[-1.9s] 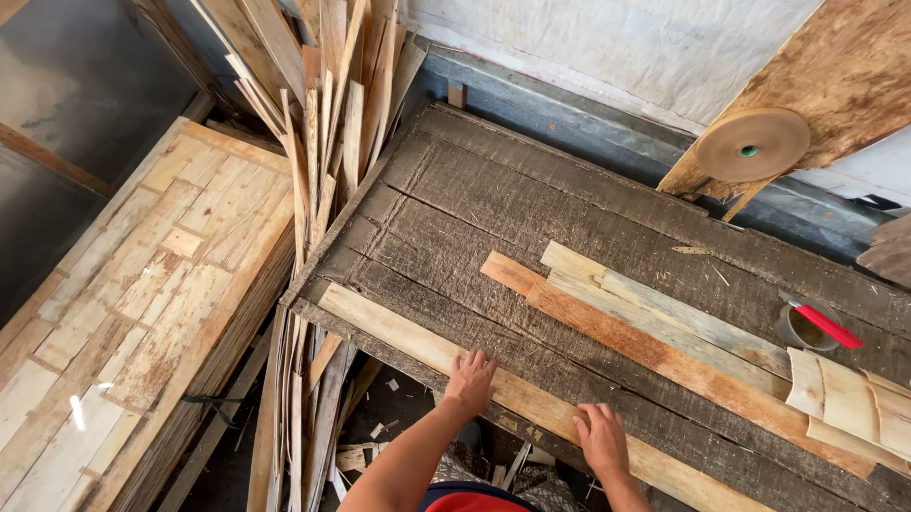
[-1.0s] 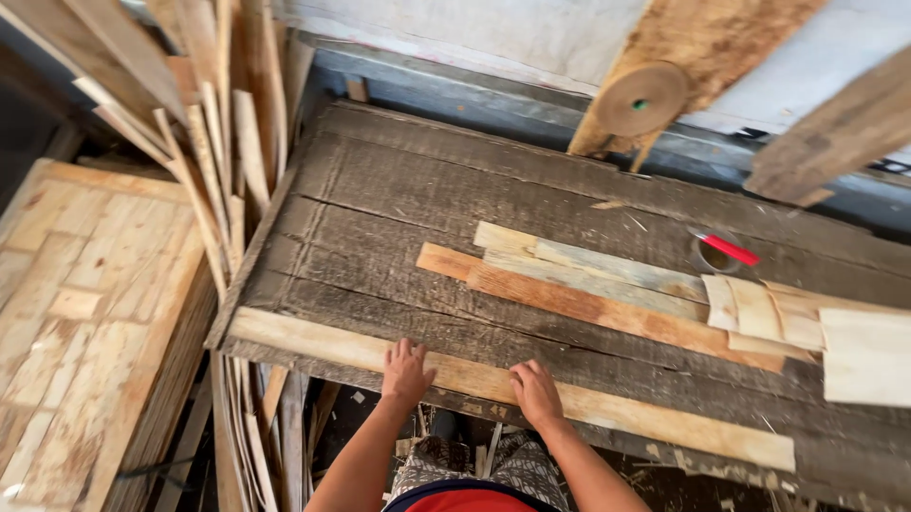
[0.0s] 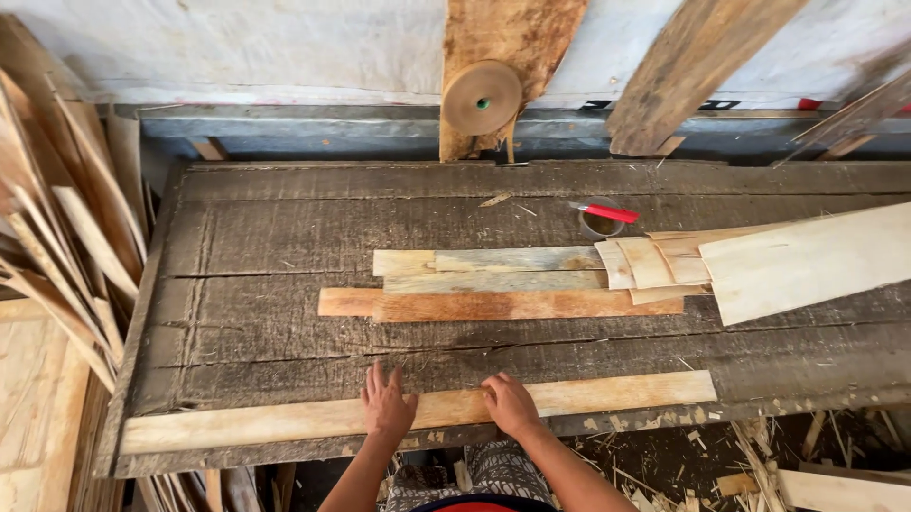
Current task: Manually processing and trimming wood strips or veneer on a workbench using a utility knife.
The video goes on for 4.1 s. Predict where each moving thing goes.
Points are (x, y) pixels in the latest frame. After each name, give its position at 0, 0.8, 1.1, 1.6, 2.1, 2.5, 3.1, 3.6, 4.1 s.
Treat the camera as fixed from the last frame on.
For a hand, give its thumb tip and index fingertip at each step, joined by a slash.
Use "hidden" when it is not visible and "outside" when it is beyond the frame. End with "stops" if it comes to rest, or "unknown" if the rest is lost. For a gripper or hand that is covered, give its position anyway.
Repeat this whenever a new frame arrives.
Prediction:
reddish-brown veneer strip: (527, 306) (548, 297) (554, 296) (570, 308) (570, 288) stops
long pale grey veneer strip: (505, 282) (505, 282) (505, 282) (505, 282) (508, 280) (509, 286) (565, 307) (569, 305) (529, 322)
left hand: (415, 397)/(395, 362) (443, 377)/(419, 352) (450, 363)/(425, 343) (465, 340)/(447, 318) (470, 311)/(459, 286) (473, 314)/(464, 275) (462, 345)/(450, 308) (437, 347)/(425, 311) (457, 341)/(461, 332)
right hand: (486, 394)/(488, 388) (541, 328)/(536, 290) (540, 327)/(532, 295) (535, 350)/(529, 320) (528, 303)/(528, 279) (521, 305)/(527, 276) (510, 335)/(511, 300) (522, 332)/(521, 298) (487, 340)/(488, 325)

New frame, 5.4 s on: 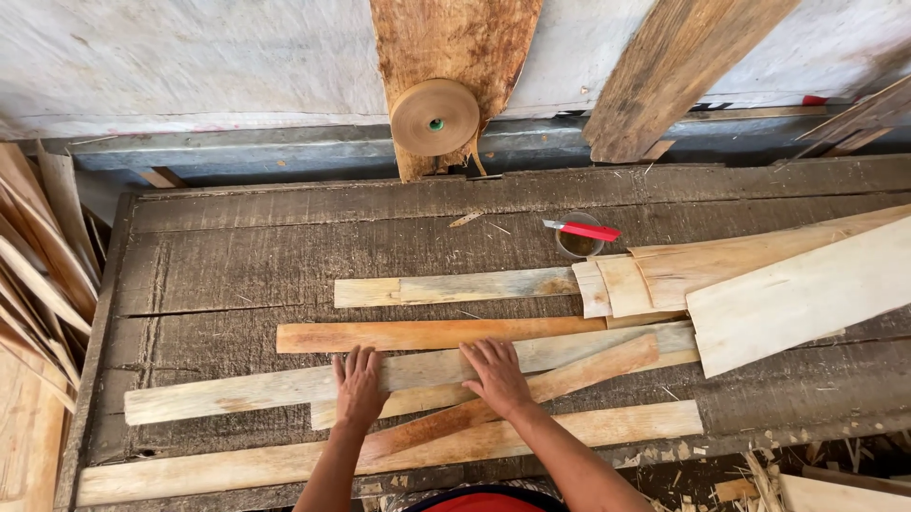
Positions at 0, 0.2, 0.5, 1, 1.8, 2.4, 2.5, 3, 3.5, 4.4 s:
long pale grey veneer strip: (441, 368) (426, 366) (406, 371) (388, 373) (395, 362) (389, 356) (393, 357) (408, 344) (436, 331) (445, 274)
left hand: (390, 395)/(376, 350) (406, 393)/(393, 340) (383, 397)/(380, 352) (392, 395)/(385, 350) (366, 378)/(377, 339) (374, 372)/(378, 337) (378, 373)/(376, 338) (379, 359)/(387, 323) (397, 349)/(416, 307) (407, 291)/(410, 252)
right hand: (462, 385)/(463, 342) (455, 385)/(454, 342) (452, 389)/(455, 340) (455, 388)/(458, 347) (452, 383)/(452, 346) (482, 377)/(491, 335) (486, 375)/(489, 334) (492, 357)/(490, 318) (497, 349)/(492, 311) (486, 290)/(486, 253)

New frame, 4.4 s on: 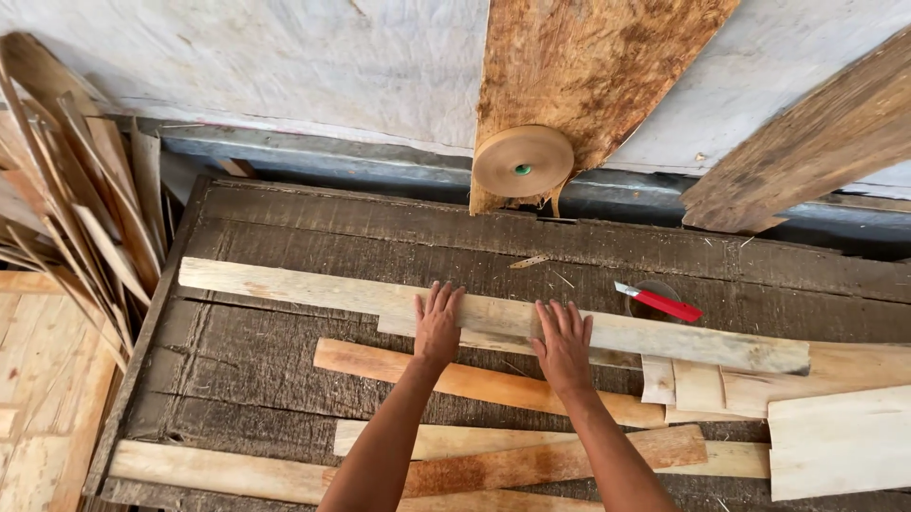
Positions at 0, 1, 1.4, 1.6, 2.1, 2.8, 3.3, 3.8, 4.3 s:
long pale grey veneer strip: (491, 316) (475, 240) (479, 235) (475, 235) (468, 230) (461, 226) stops
left hand: (448, 326)/(458, 286) (450, 256)/(456, 217) (460, 260)/(454, 229) (453, 257)/(449, 228) (452, 253)/(441, 226) (449, 255)/(432, 227) (450, 254)/(429, 229) (453, 258)/(432, 227) (451, 304)/(445, 278)
right hand: (531, 341)/(540, 302) (512, 262)/(518, 229) (513, 257)/(516, 226) (505, 256)/(508, 226) (499, 253)/(503, 223) (499, 254)/(509, 233) (490, 266)/(501, 244) (490, 284)/(496, 262) (514, 313)/(521, 290)

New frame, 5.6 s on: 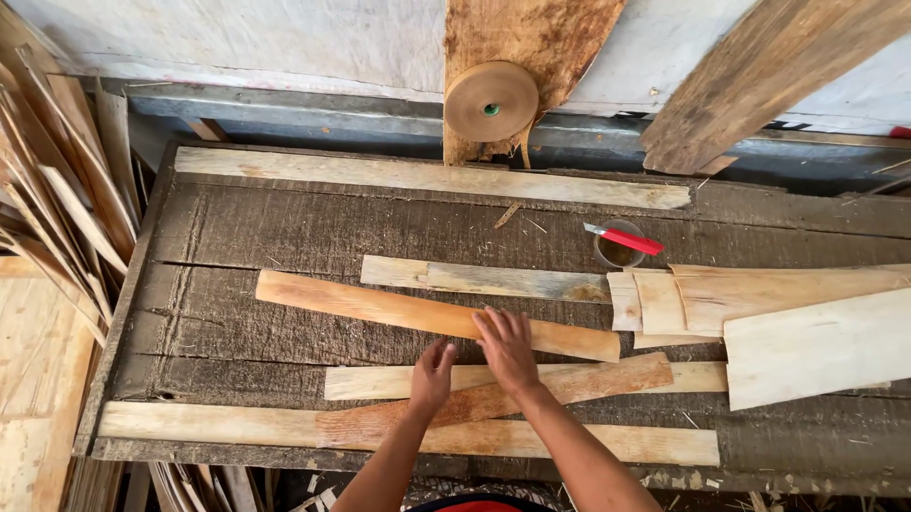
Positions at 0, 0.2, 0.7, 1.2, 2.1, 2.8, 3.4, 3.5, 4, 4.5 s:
orange veneer strip: (438, 317) (439, 323) (438, 330) (430, 319) (415, 288) (415, 288) (408, 305) (405, 306) (339, 332) (318, 334)
red utility knife: (626, 239) (626, 239) (626, 239) (626, 239) (626, 239) (608, 234) (542, 290) (526, 300) (433, 342) (399, 354)
left hand: (452, 346)/(443, 339) (439, 338)/(444, 335) (428, 337)/(432, 332) (416, 317)/(413, 304) (522, 316)/(513, 289) (496, 314)/(491, 294) (422, 324)/(403, 291) (416, 328)/(400, 294) (351, 371)/(335, 337) (326, 378)/(311, 343)
right hand: (478, 342)/(477, 313) (463, 350)/(467, 318) (485, 363)/(489, 340) (500, 362)/(503, 346) (602, 273)/(604, 261) (608, 246)/(612, 226) (539, 294)/(547, 279) (526, 307)/(531, 290) (433, 351)/(436, 333) (399, 363)/(403, 345)

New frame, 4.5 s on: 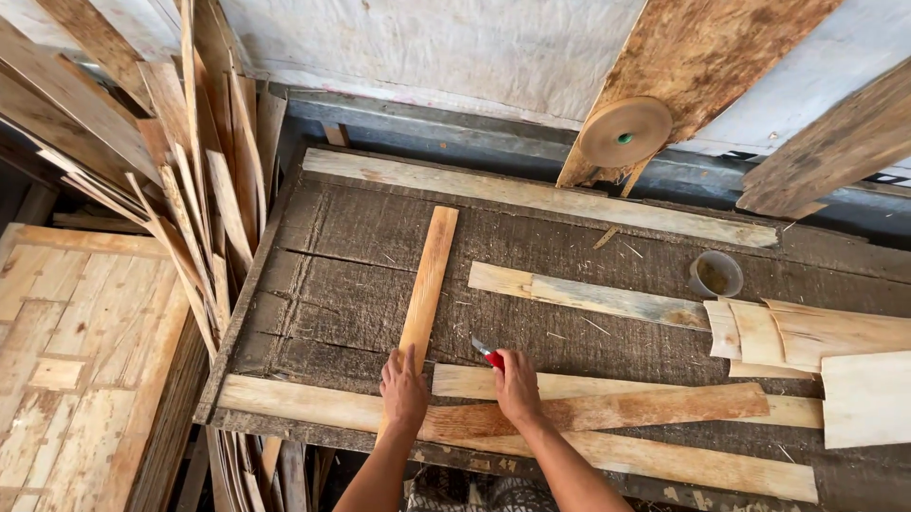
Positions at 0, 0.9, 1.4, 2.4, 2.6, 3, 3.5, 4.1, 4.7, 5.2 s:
orange veneer strip: (416, 334) (417, 318) (417, 315) (413, 344) stops
red utility knife: (494, 360) (492, 350) (493, 349) (455, 366) (445, 373) (425, 385) (416, 392) (410, 396) stops
left hand: (420, 377)/(409, 342) (421, 357)/(410, 328) (421, 357)/(410, 327) (430, 417)/(404, 387) (429, 422)/(402, 394) stops
right hand: (495, 368)/(499, 351) (493, 359)/(497, 342) (493, 358)/(496, 341) (458, 374)/(459, 358) (450, 379)/(449, 366) (431, 391)/(429, 383) (425, 398)/(415, 384) (425, 399)/(408, 387) stops

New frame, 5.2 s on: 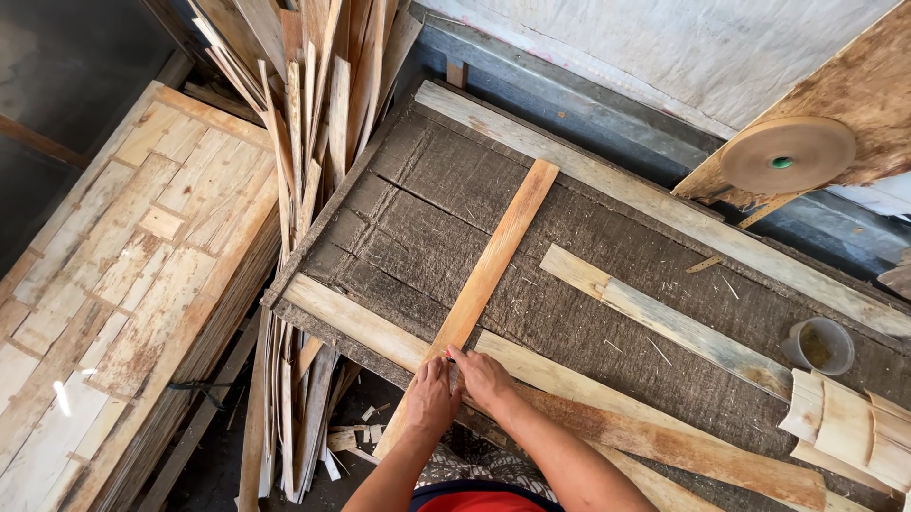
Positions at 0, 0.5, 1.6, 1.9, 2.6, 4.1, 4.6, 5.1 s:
orange veneer strip: (468, 306) (468, 306) (464, 307) (481, 319) (557, 325) stops
red utility knife: (451, 356) (458, 359) (510, 366) (534, 362) (567, 363) (504, 308) stops
left hand: (460, 389)/(442, 358) (460, 390)/(443, 357) (452, 367)/(436, 343) (447, 367)/(442, 335) (489, 320)/(501, 306) (474, 332)/(494, 294) stops
right hand: (469, 365)/(452, 346) (482, 370)/(462, 349) (517, 379)/(511, 355) (538, 375)/(538, 350) (562, 374)/(571, 349) (500, 329)/(518, 297) (502, 327)/(515, 298) (505, 322)/(514, 291)

